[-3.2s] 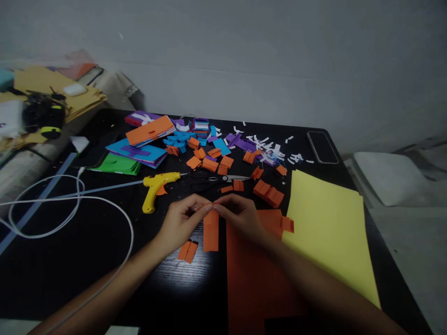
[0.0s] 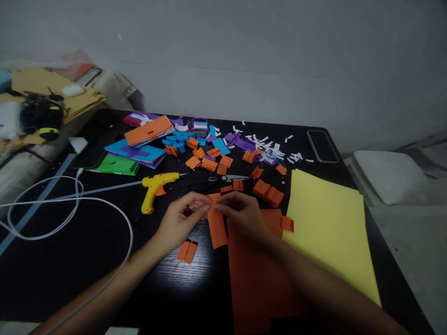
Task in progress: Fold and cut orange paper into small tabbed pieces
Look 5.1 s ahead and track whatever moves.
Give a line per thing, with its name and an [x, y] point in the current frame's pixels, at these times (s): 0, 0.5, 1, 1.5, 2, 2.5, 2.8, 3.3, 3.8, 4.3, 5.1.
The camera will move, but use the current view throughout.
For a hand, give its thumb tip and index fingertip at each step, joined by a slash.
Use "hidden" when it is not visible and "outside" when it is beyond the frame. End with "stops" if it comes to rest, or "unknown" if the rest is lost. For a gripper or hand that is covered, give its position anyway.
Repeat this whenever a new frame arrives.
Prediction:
folded orange paper strip: [217, 221] [216, 220] [213, 214] [217, 211] [215, 216] [209, 210] [209, 208] [210, 210] [209, 208] [212, 211] [210, 224]
left hand: [211, 207]/[212, 205] [212, 208]/[212, 204] [207, 200]/[205, 197] [209, 207]/[205, 190] [205, 200]/[204, 198] [201, 194]/[202, 196] [201, 193]/[200, 191] [202, 193]/[201, 190] [200, 192]/[200, 191] [209, 207]/[206, 203] [206, 207]/[209, 210]
right hand: [214, 207]/[217, 203] [214, 206]/[218, 203] [219, 207]/[220, 192] [215, 208]/[217, 199] [213, 208]/[212, 206] [212, 212]/[217, 201] [213, 213]/[216, 207] [213, 211]/[219, 203] [214, 210]/[217, 199] [214, 208]/[218, 204] [219, 206]/[213, 204]

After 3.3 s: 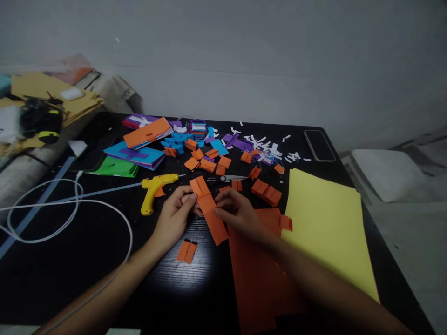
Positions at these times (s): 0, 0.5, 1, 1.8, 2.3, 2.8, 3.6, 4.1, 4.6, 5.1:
folded orange paper strip: [209, 210] [208, 208] [211, 212] [209, 224] [211, 208] [210, 203] [212, 215] [211, 214] [210, 215] [207, 217]
left hand: [200, 193]/[200, 191] [199, 193]/[199, 191] [208, 207]/[205, 203] [205, 207]/[208, 210] [208, 205]/[206, 203] [208, 207]/[208, 202] [207, 209]/[209, 210] [209, 208]/[205, 198] [208, 210]/[205, 203] [207, 210]/[209, 209]
right hand: [212, 211]/[218, 203] [213, 210]/[215, 199] [213, 208]/[217, 204] [218, 206]/[212, 204] [214, 206]/[220, 200] [212, 206]/[212, 204] [218, 209]/[220, 213] [215, 204]/[217, 202] stops

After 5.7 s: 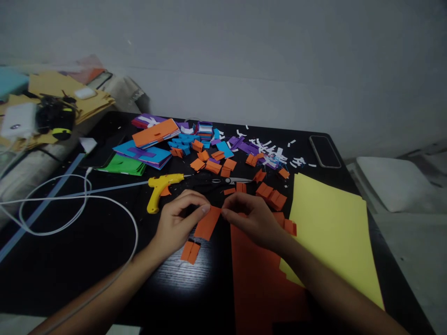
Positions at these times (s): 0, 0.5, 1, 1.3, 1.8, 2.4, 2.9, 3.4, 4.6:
folded orange paper strip: [207, 222] [211, 229] [210, 221] [216, 231] [219, 228] [220, 223] [219, 208] [216, 199] [217, 205]
left hand: [208, 206]/[210, 210] [216, 213]/[217, 218] [210, 206]/[212, 209] [214, 214]/[214, 220] [205, 208]/[206, 212] [208, 213]/[215, 206] [210, 212]/[206, 200] [211, 210]/[213, 204] [213, 211]/[215, 210]
right hand: [221, 212]/[222, 213] [220, 215]/[220, 217] [219, 210]/[220, 211] [218, 217]/[220, 219] [222, 212]/[225, 215] [225, 208]/[216, 202] [219, 209]/[222, 206] [217, 214]/[220, 204] [218, 210]/[219, 210]

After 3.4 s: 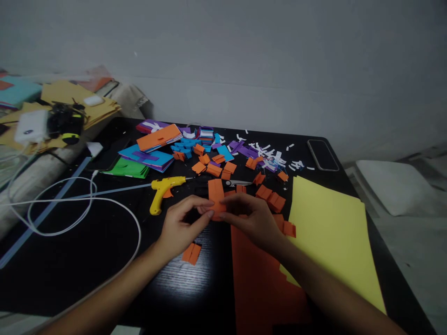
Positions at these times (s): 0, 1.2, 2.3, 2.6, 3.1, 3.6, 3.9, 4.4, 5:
folded orange paper strip: [217, 200] [218, 206] [216, 218] [215, 220] [213, 219] [213, 219] [212, 218] stops
right hand: [218, 215]/[220, 205] [218, 211]/[219, 211] [225, 207]/[220, 199] [221, 208]/[219, 202] [218, 211]/[219, 203] [216, 216]/[219, 206] [218, 214]/[220, 206] [218, 211]/[219, 209] [218, 212]/[221, 220]

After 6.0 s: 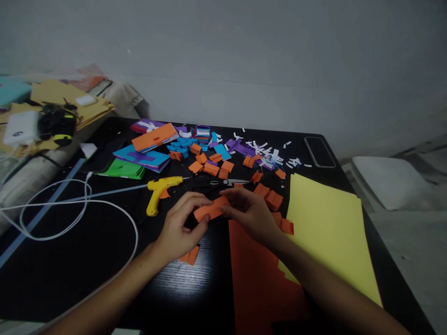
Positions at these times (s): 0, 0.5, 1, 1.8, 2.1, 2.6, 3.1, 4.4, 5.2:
folded orange paper strip: [212, 209] [209, 210] [211, 206] [214, 222] [217, 232] [217, 235] [220, 230] stops
left hand: [206, 214]/[213, 205] [206, 211]/[209, 204] [206, 210]/[208, 204] [199, 242]/[209, 208] [208, 232]/[223, 211] [209, 222]/[222, 218] [213, 223]/[218, 214] [213, 226]/[218, 220] [216, 226]/[215, 219]
right hand: [219, 208]/[219, 195] [218, 208]/[218, 197] [222, 205]/[221, 193] [222, 207]/[215, 201] [218, 215]/[216, 205] [215, 221]/[216, 206] [215, 219]/[217, 208] [220, 220]/[218, 213] [226, 233]/[217, 224]

